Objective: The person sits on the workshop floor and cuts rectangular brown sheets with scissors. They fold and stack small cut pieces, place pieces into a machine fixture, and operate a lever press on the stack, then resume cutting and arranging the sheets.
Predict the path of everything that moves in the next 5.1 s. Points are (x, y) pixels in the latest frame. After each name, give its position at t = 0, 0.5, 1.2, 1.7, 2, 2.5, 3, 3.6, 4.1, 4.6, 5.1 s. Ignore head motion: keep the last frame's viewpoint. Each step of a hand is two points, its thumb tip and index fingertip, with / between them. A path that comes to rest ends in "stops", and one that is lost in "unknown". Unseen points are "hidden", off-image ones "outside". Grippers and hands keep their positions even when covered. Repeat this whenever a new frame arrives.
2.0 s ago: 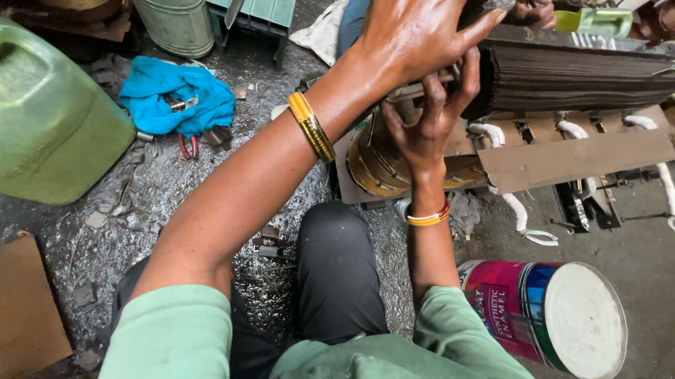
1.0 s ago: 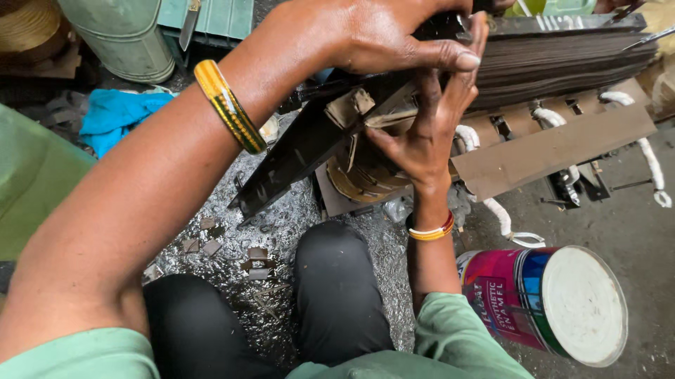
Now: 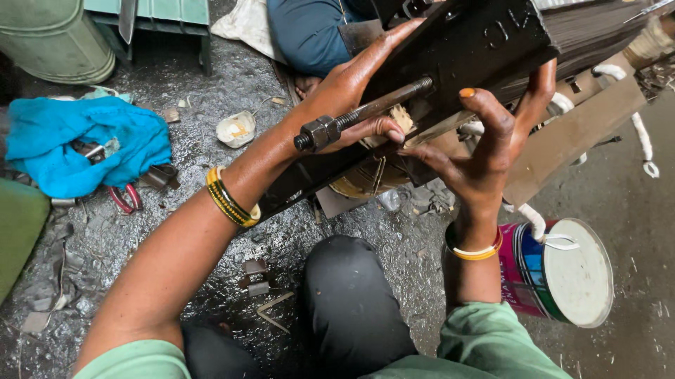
black steel channel with bolt: (406, 100) (401, 97) (404, 92) (405, 89) (406, 99) (405, 99) (401, 101) (377, 108) stops
long brown pressboard sheet: hidden hidden hidden hidden hidden hidden hidden hidden outside (54, 299) (174, 296)
left hand: (400, 144)/(402, 28) (400, 136)/(393, 24) (408, 129)/(398, 32) (408, 125)/(396, 33) (412, 129)/(405, 44) (417, 117)/(411, 35) (412, 94)/(414, 24) outside unknown
right hand: (404, 150)/(473, 92) (399, 155)/(472, 89) (400, 143)/(465, 94) (402, 143)/(463, 93) (407, 148)/(471, 105) (407, 143)/(476, 101) (417, 121)/(473, 63) (310, 354)/(295, 336) (285, 338)/(276, 329) (352, 188)/(318, 158) (322, 277)/(313, 246)

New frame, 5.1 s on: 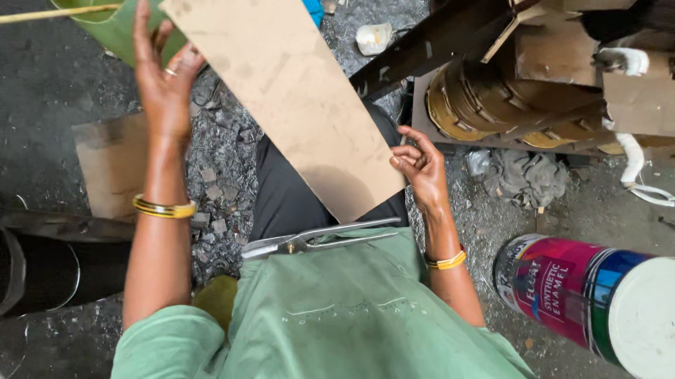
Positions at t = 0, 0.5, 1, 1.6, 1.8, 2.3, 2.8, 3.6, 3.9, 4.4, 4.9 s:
long brown pressboard sheet: (290, 95) (330, 135) (340, 127) (341, 122) (342, 124) (331, 129) (328, 131) (325, 132) (325, 129) stops
left hand: (207, 72)/(163, 21) (305, 207)/(338, 194) (325, 188)/(304, 166) (325, 162)/(290, 131) (325, 170)/(317, 134) (318, 181)/(326, 146) (338, 209)/(332, 159) (330, 194)/(335, 167) (328, 194)/(332, 165) (335, 211)/(336, 190) (342, 206)/(344, 190)
right hand: (390, 162)/(397, 134) (387, 194)/(379, 174) (379, 191)/(393, 164) (372, 175)/(394, 137) (372, 182)/(388, 143) (356, 205)/(346, 161) (360, 195)/(348, 155) (363, 201)/(351, 170) (359, 194)/(347, 166) (355, 187)/(346, 163) (355, 189)/(348, 164)

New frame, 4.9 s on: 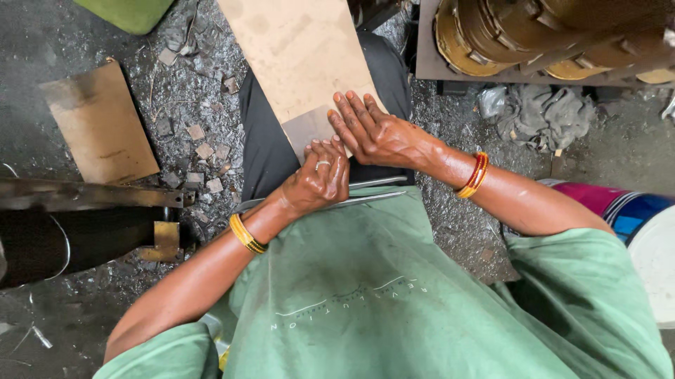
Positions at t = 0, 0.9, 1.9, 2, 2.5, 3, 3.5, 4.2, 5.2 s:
long brown pressboard sheet: (301, 58) (324, 33) (344, 30) (342, 31) (307, 54) (300, 56) (285, 29) (286, 59) (300, 77)
metal snips: (348, 193) (348, 193) (348, 193) (348, 193) (307, 198) (338, 185) (351, 168) (347, 170) (343, 172)
left hand: (331, 155)/(332, 136) (306, 149)/(316, 124) (287, 138)/(295, 127) (275, 135)/(248, 112) (249, 124)/(244, 105) (239, 108)/(237, 91) (224, 89)/(207, 69) (245, 116)/(224, 97) (264, 137)/(241, 119)
right hand: (346, 135)/(336, 106) (367, 142)/(358, 122) (359, 147)/(350, 124) (353, 145)/(345, 123) (339, 208)/(333, 176) (382, 206)/(376, 180) (374, 214)/(381, 219) (364, 214)/(365, 198) (359, 214)/(365, 203)

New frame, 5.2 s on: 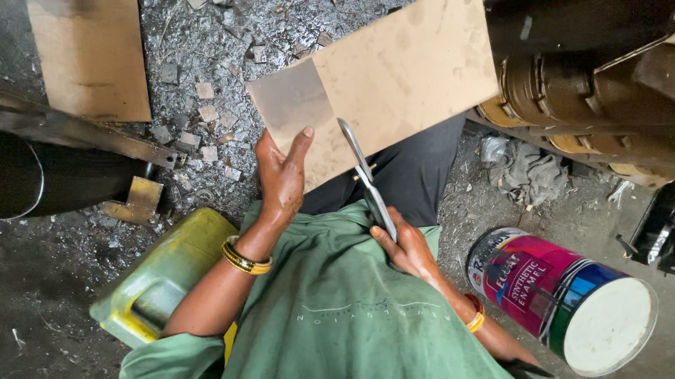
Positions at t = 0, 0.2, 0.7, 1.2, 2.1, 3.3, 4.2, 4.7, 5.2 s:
long brown pressboard sheet: (378, 86) (381, 98) (388, 115) (394, 125) (409, 107) stops
small folded brown piece with grey stain: hidden hidden hidden hidden (266, 184) (375, 116) (375, 116) hidden hidden
metal snips: (367, 184) (367, 187) (367, 194) (357, 187) (318, 180) (425, 123) (359, 167) (359, 152) (360, 134)
left hand: (312, 132)/(291, 105) (315, 140)/(299, 117) (321, 159)/(307, 135) (321, 176)/(308, 156) (259, 186)/(256, 170) (245, 211)/(249, 201) (250, 236)/(229, 231) unknown
right hand: (372, 228)/(377, 218) (373, 229)/(378, 222) (369, 230)/(375, 223) (362, 231)/(369, 223) (342, 232)/(346, 217) (425, 171)/(429, 182) (375, 210)/(379, 228) unknown

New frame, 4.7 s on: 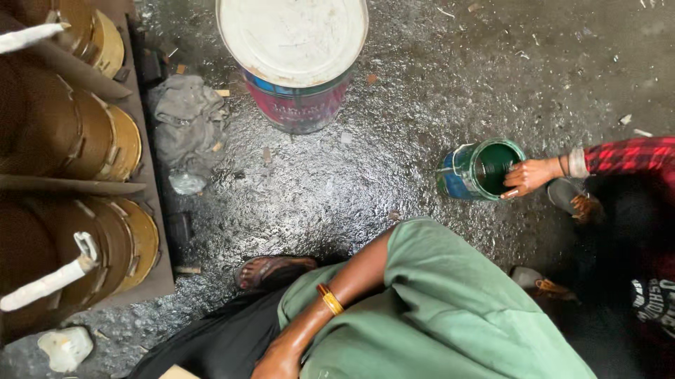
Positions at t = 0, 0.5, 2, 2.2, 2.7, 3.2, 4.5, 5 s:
metal snips: outside outside (229, 357) (236, 371) outside outside (242, 366) (243, 370)

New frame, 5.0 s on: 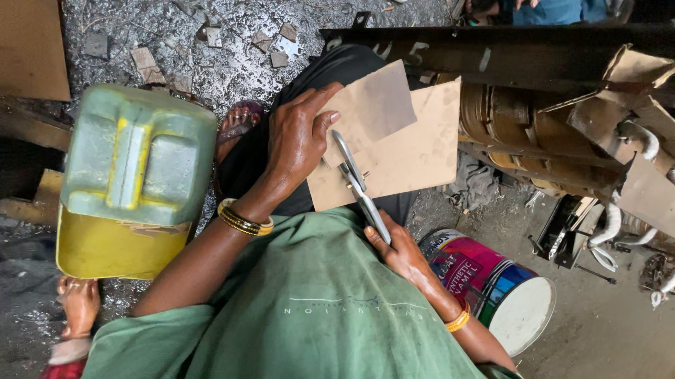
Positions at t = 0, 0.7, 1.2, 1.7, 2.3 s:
small folded brown piece with grey stain: (367, 109) (331, 101) (335, 122) (337, 128) (340, 131)
left hand: (332, 113)/(337, 84) (307, 100)/(305, 71) (311, 120)/(312, 91) (311, 123)/(316, 94) (313, 128)/(316, 101)

